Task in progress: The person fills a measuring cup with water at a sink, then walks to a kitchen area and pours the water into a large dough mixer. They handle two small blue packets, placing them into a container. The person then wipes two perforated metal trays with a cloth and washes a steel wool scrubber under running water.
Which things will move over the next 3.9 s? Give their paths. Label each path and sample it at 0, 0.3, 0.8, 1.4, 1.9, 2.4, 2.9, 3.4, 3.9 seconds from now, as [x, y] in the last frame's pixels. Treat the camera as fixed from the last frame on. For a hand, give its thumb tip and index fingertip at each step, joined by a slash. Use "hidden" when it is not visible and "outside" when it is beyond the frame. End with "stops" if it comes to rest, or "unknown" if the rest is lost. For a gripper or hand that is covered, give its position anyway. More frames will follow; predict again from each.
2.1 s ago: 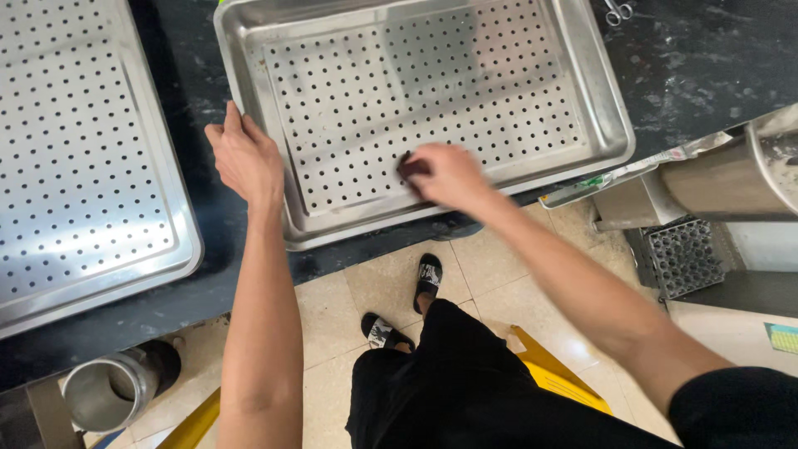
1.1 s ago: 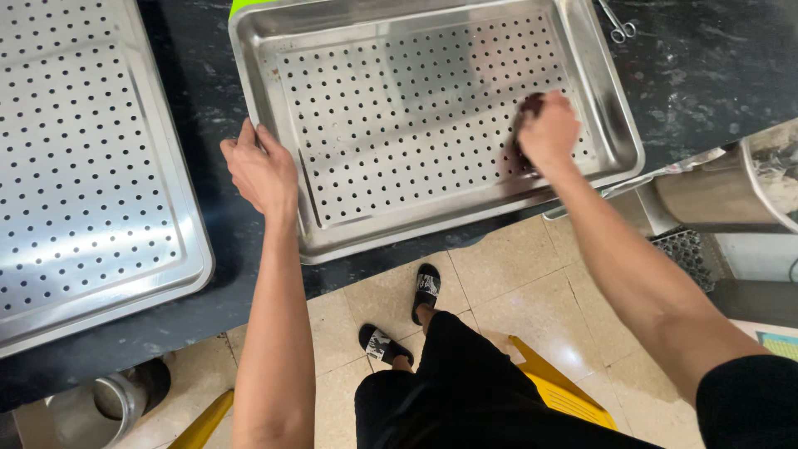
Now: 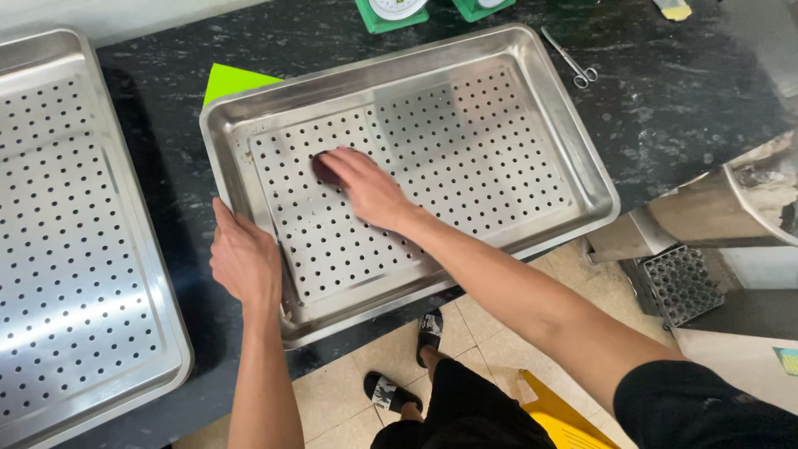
perforated metal tray: [409, 181] [408, 184] [420, 184] [425, 185] [437, 168] [433, 162] [428, 157] [421, 146] [430, 152]
dark brown cloth: [328, 170] [502, 85] [285, 120] [464, 58] [235, 117] [242, 173] [275, 268] [289, 360] outside
left hand: [240, 215]/[215, 201] [242, 216]/[213, 201] [244, 218]/[215, 201] [266, 219]/[213, 205] [263, 219]/[214, 204] [218, 220]/[213, 204] [209, 213]/[216, 200] [208, 208]/[221, 203] [183, 256]/[201, 232]
right hand: [354, 186]/[330, 158] [512, 92]/[517, 65] [283, 148]/[277, 110] [457, 72]/[464, 56] [247, 144]/[228, 129] [272, 150]/[246, 122] [314, 268]/[279, 264] [299, 315]/[303, 322] [243, 434]/[232, 423]

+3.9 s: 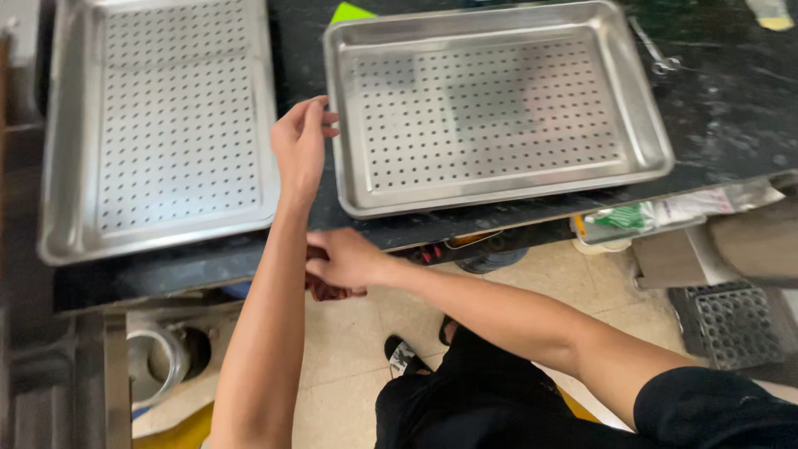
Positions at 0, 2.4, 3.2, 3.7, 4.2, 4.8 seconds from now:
dark brown cloth: [327, 277] outside hidden hidden hidden hidden
left hand: [316, 101]/[327, 96] outside outside outside outside outside
right hand: [315, 264]/[307, 258] outside outside outside outside outside

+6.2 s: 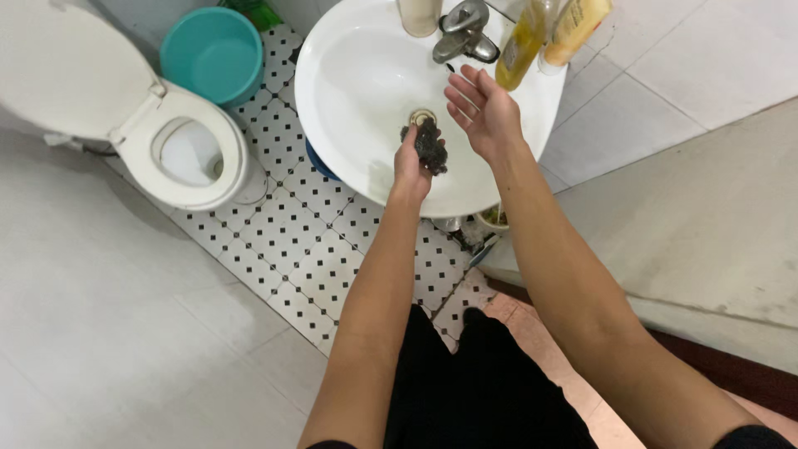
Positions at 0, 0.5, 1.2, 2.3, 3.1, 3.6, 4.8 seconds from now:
steel wool scrubber: [429, 146] [423, 119] [414, 107] [415, 111] [407, 108] [415, 109] [415, 116]
left hand: [413, 126]/[428, 122] [416, 105]/[425, 102] [396, 95]/[413, 90] [381, 95]/[389, 96] [383, 92]/[391, 93] [393, 91]/[415, 98] [393, 106]/[392, 112]
right hand: [484, 72]/[463, 67] [489, 41]/[464, 38] [413, 95]/[418, 89] [407, 131]/[413, 100] [399, 139]/[393, 112] [416, 86]/[408, 93] [397, 150]/[399, 128]

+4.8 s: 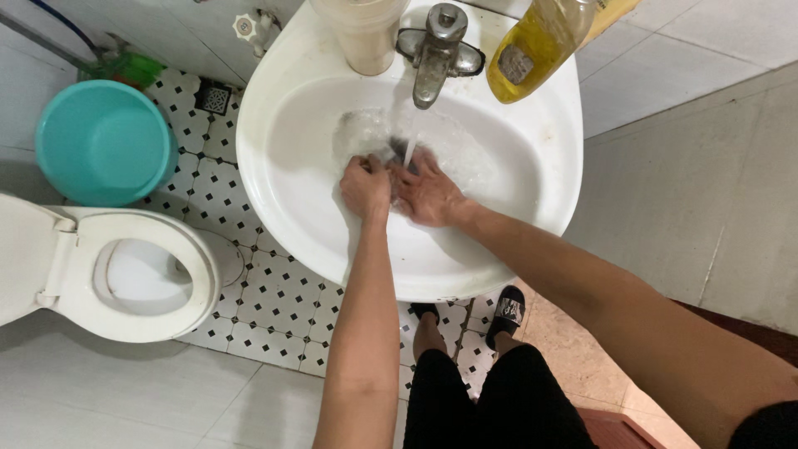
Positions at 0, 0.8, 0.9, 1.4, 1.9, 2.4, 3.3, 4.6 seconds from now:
steel wool scrubber: [399, 156] [407, 156] [412, 152] [420, 177] [392, 137] [343, 147] [328, 165] [330, 164]
left hand: [370, 156]/[369, 161] [361, 138]/[379, 127] [372, 138]/[386, 127] [400, 143]/[399, 150] [350, 136]/[370, 127] [320, 138]/[341, 127] [297, 152]/[324, 144] [325, 165]/[318, 142]
right hand: [396, 204]/[386, 176] [416, 141]/[394, 132] [420, 134]/[404, 127] [407, 169]/[403, 151] [380, 110]/[370, 110] [425, 137]/[422, 136] [461, 111]/[457, 103] [446, 155]/[440, 142]

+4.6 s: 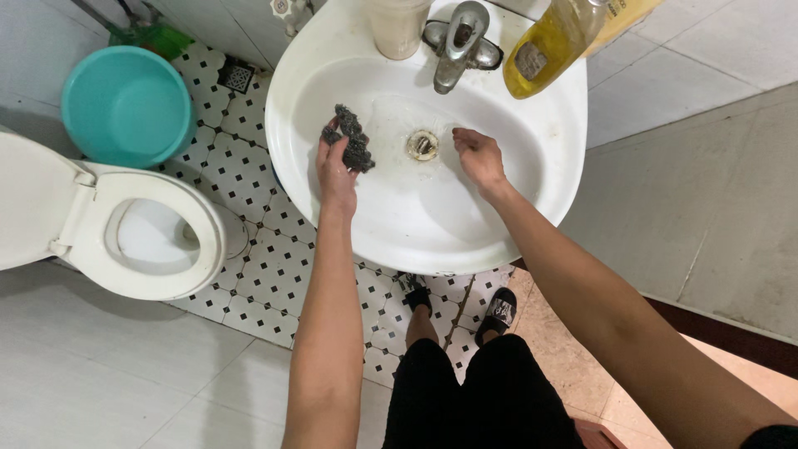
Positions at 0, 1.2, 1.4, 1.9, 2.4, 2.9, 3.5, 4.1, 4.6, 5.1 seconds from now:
steel wool scrubber: [350, 138] [379, 139] [385, 136] [365, 138] [344, 143] [326, 138] [374, 138] [433, 127] [377, 124] [423, 128]
left hand: [345, 138]/[341, 118] [358, 137]/[375, 115] [371, 132]/[374, 107] [349, 132]/[347, 115] [329, 135]/[325, 123] [311, 136]/[310, 122] [350, 133]/[363, 118] [421, 116]/[422, 115] [347, 123]/[348, 120] [392, 127]/[379, 119]
right hand: [458, 143]/[454, 131] [474, 58]/[454, 49] [474, 55]/[452, 49] [483, 71]/[462, 71] [445, 90]/[417, 86] [384, 181]/[376, 196] [451, 121]/[441, 128] [455, 98]/[443, 120] [426, 172]/[419, 144] [452, 146]/[448, 139]

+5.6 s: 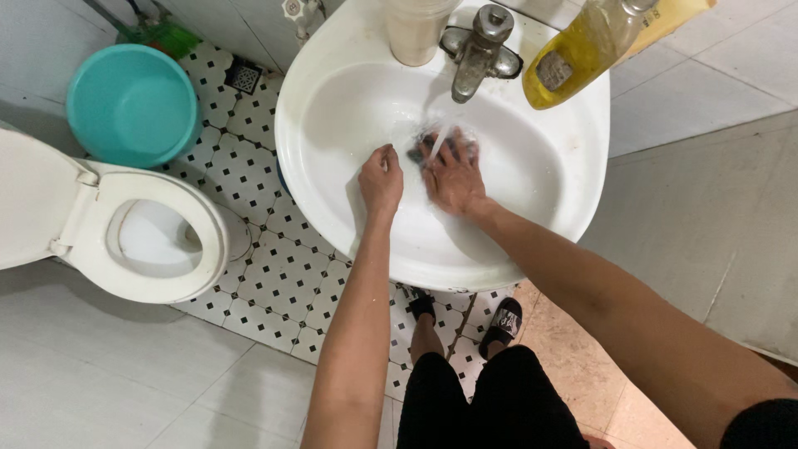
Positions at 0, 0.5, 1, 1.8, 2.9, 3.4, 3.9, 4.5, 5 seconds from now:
steel wool scrubber: [434, 147] [423, 182] [408, 167] [427, 145] [428, 149] [435, 149] [431, 149] [428, 158] [428, 171]
left hand: [390, 151]/[390, 145] [394, 152]/[396, 150] [375, 145]/[374, 142] [399, 150]/[396, 144] [402, 152]/[410, 161] [400, 150]/[400, 145] [381, 134]/[385, 125] [405, 155]/[401, 146] [416, 149]/[413, 145]
right hand: [423, 174]/[421, 142] [437, 188]/[418, 164] [419, 186]/[411, 162] [436, 168]/[429, 146] [450, 161]/[438, 150] [444, 166]/[436, 156] [444, 147]/[432, 140] [446, 182]/[421, 158] [428, 170]/[432, 151]

